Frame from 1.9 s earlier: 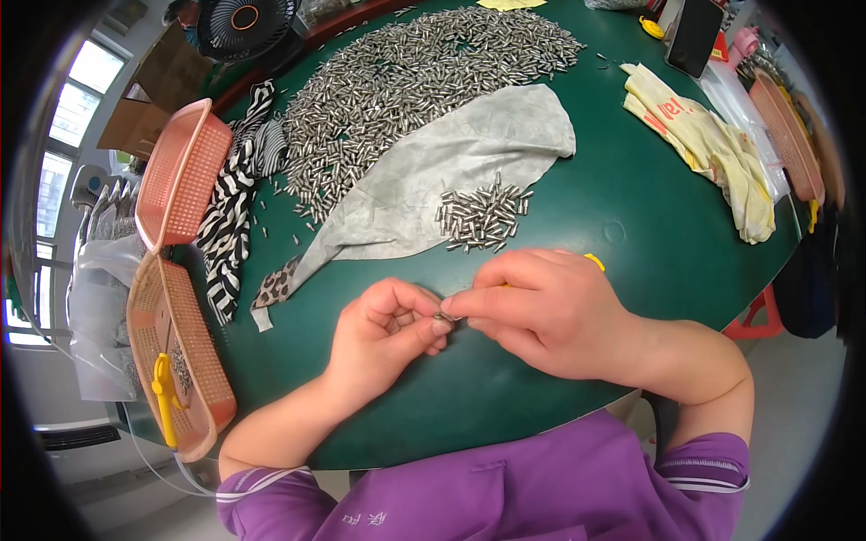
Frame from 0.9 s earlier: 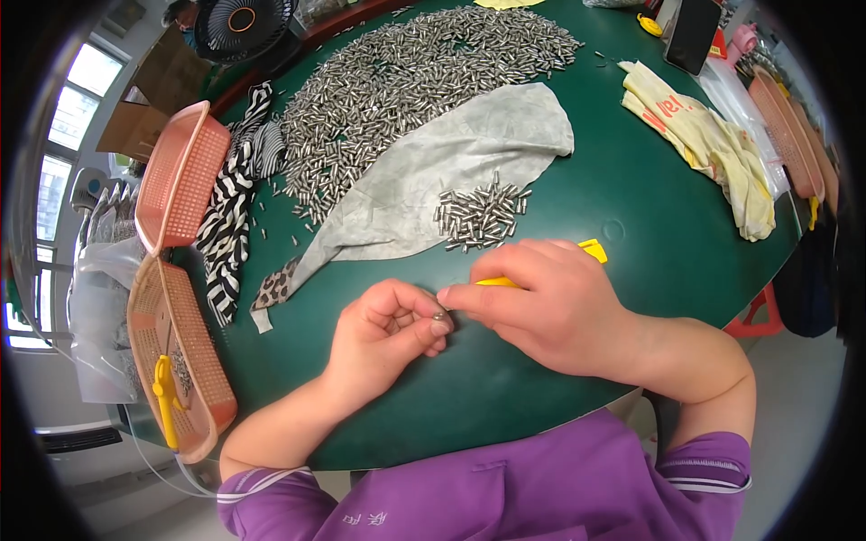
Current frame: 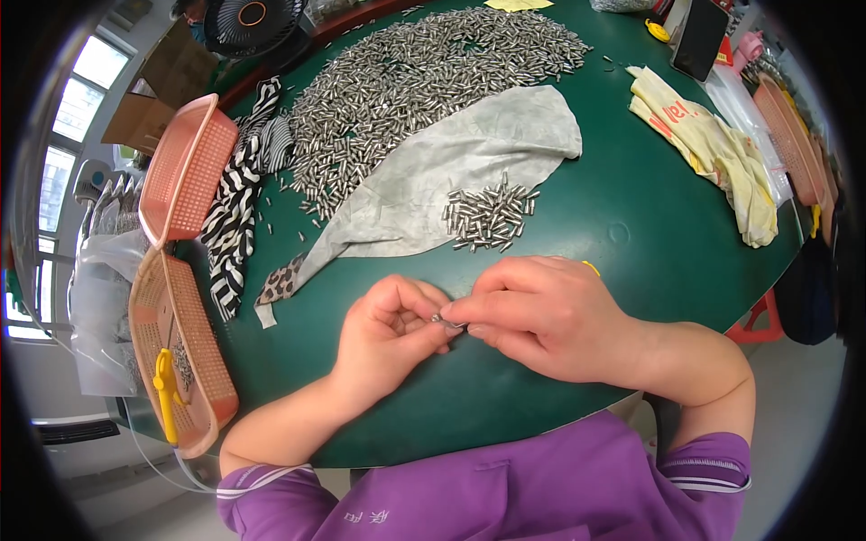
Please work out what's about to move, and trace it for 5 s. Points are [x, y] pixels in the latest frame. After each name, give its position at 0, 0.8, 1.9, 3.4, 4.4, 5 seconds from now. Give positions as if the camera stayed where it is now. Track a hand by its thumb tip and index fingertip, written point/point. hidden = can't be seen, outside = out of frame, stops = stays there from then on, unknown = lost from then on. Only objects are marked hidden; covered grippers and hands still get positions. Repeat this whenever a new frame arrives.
yellow utility knife: [522, 295] [526, 299] [532, 289] [520, 277] [549, 227] [534, 234]
left hand: [447, 326]/[432, 315] [452, 325]/[427, 317] [449, 316]/[449, 309] [456, 321]/[442, 315] [207, 351]/[201, 342] [203, 362]/[195, 347]
right hand: [476, 329]/[459, 317] [477, 331]/[456, 316] [485, 318]/[461, 305] [493, 299]/[493, 276] [504, 243]/[497, 230] [500, 249]/[500, 235]

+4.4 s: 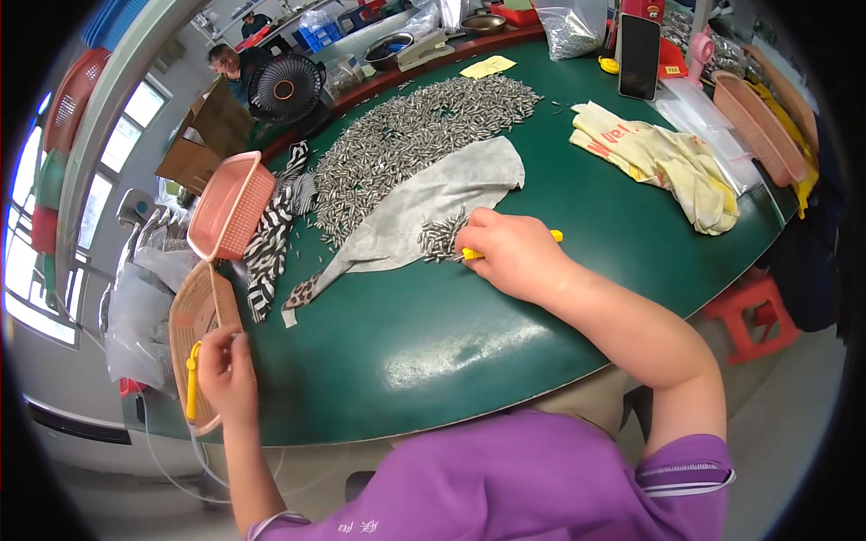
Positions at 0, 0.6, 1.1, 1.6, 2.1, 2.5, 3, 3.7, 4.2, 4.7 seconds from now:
yellow utility knife: [506, 246] [495, 253] [464, 326] [469, 279] [455, 294] [460, 295] [462, 298] [467, 291] [463, 299] [474, 294]
left hand: [240, 336]/[237, 328] [235, 349]/[230, 336] [426, 339]/[428, 325] [415, 316]/[415, 308] [413, 320]/[408, 310] [417, 321]/[414, 314] stops
right hand: [471, 262]/[464, 251] [469, 267]/[466, 255] [438, 339]/[426, 328] [442, 311]/[420, 273] [443, 313]/[410, 299] [448, 317]/[413, 305] [449, 318]/[417, 302] [456, 309]/[419, 295] [448, 319]/[420, 305] [453, 320]/[424, 305]

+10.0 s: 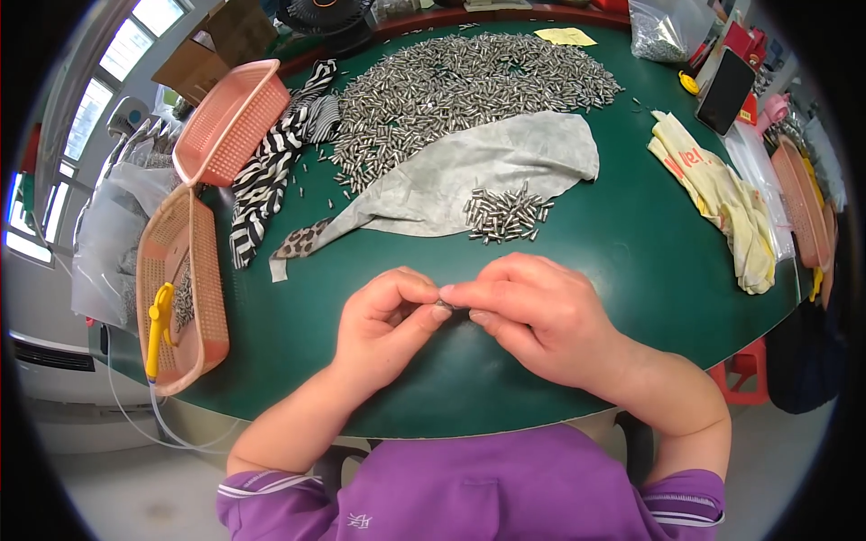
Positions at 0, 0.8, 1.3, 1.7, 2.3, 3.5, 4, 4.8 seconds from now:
yellow utility knife: [517, 298] [519, 300] [523, 309] [531, 311] [557, 265] [565, 237] [526, 313] [529, 322]
small metal cylinder: hidden hidden hidden hidden hidden hidden [465, 319] [454, 363]
left hand: [445, 317]/[439, 307] [436, 306]/[445, 303] [436, 310]/[442, 306] [437, 314]/[436, 303] [330, 256]/[335, 247] [448, 245]/[441, 233] [456, 317]/[450, 315] [464, 372]/[454, 357]
right hand: [479, 315]/[455, 293] [479, 311]/[455, 293] [489, 321]/[459, 276] [481, 322]/[452, 297] [508, 264]/[526, 259] [520, 229]/[520, 208] [484, 317]/[477, 312] [480, 352]/[482, 331]

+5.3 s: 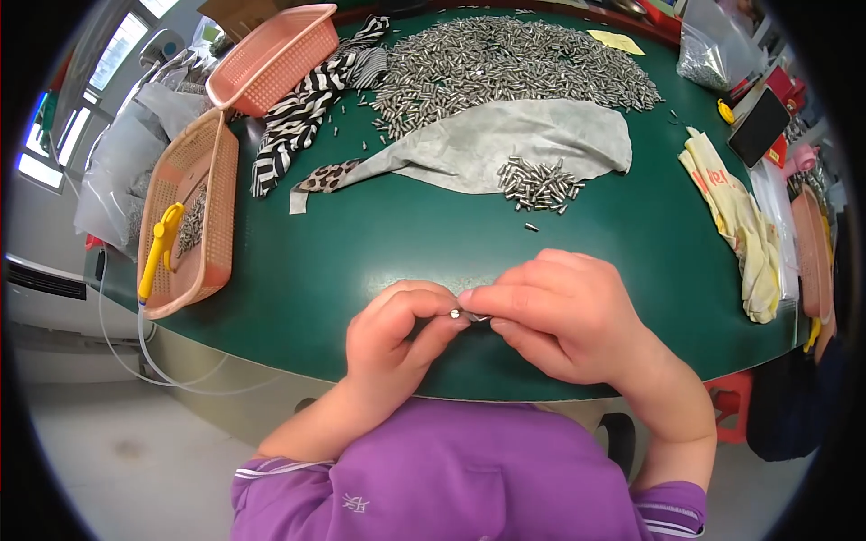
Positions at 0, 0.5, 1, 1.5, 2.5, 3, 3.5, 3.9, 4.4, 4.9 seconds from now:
yellow utility knife: [533, 298] [537, 296] [549, 277] [545, 288] [549, 285] [538, 298] [537, 293] [542, 289] [539, 297] [538, 299]
right hand: [497, 322]/[479, 302] [496, 323]/[479, 303] [505, 304]/[484, 284] [500, 315]/[481, 297] [504, 304]/[489, 281] [493, 318]/[478, 300] [498, 321]/[471, 300] [499, 311]/[477, 292] [494, 317]/[478, 299] [493, 315]/[476, 297]

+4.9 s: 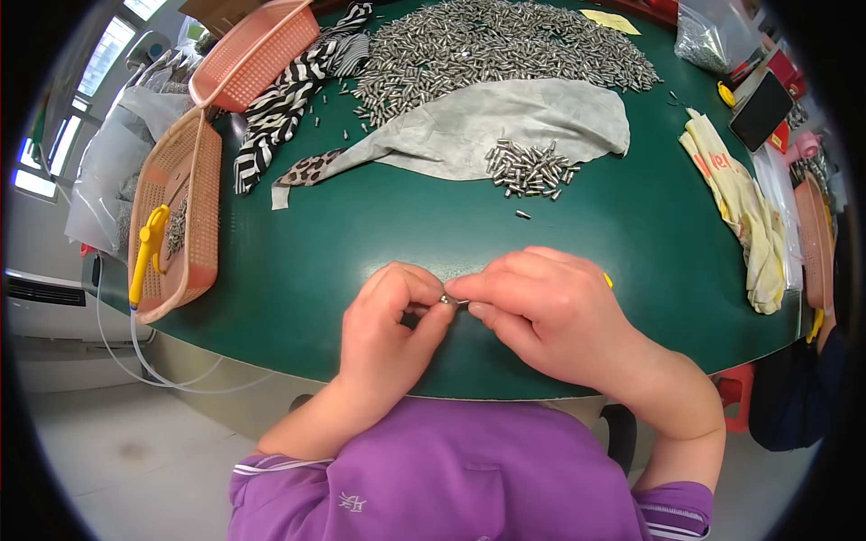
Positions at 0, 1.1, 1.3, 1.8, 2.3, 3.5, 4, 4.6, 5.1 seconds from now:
yellow utility knife: [530, 291] [536, 290] [536, 288] [534, 293] [538, 283] [538, 285] [545, 280] [535, 290] [537, 288]
right hand: [483, 309]/[464, 290] [488, 304]/[471, 289] [490, 301]/[470, 285] [482, 310]/[469, 294] [492, 298]/[474, 282] [488, 304]/[474, 290] [490, 296]/[478, 279] [483, 307]/[470, 291] [484, 305]/[474, 290]

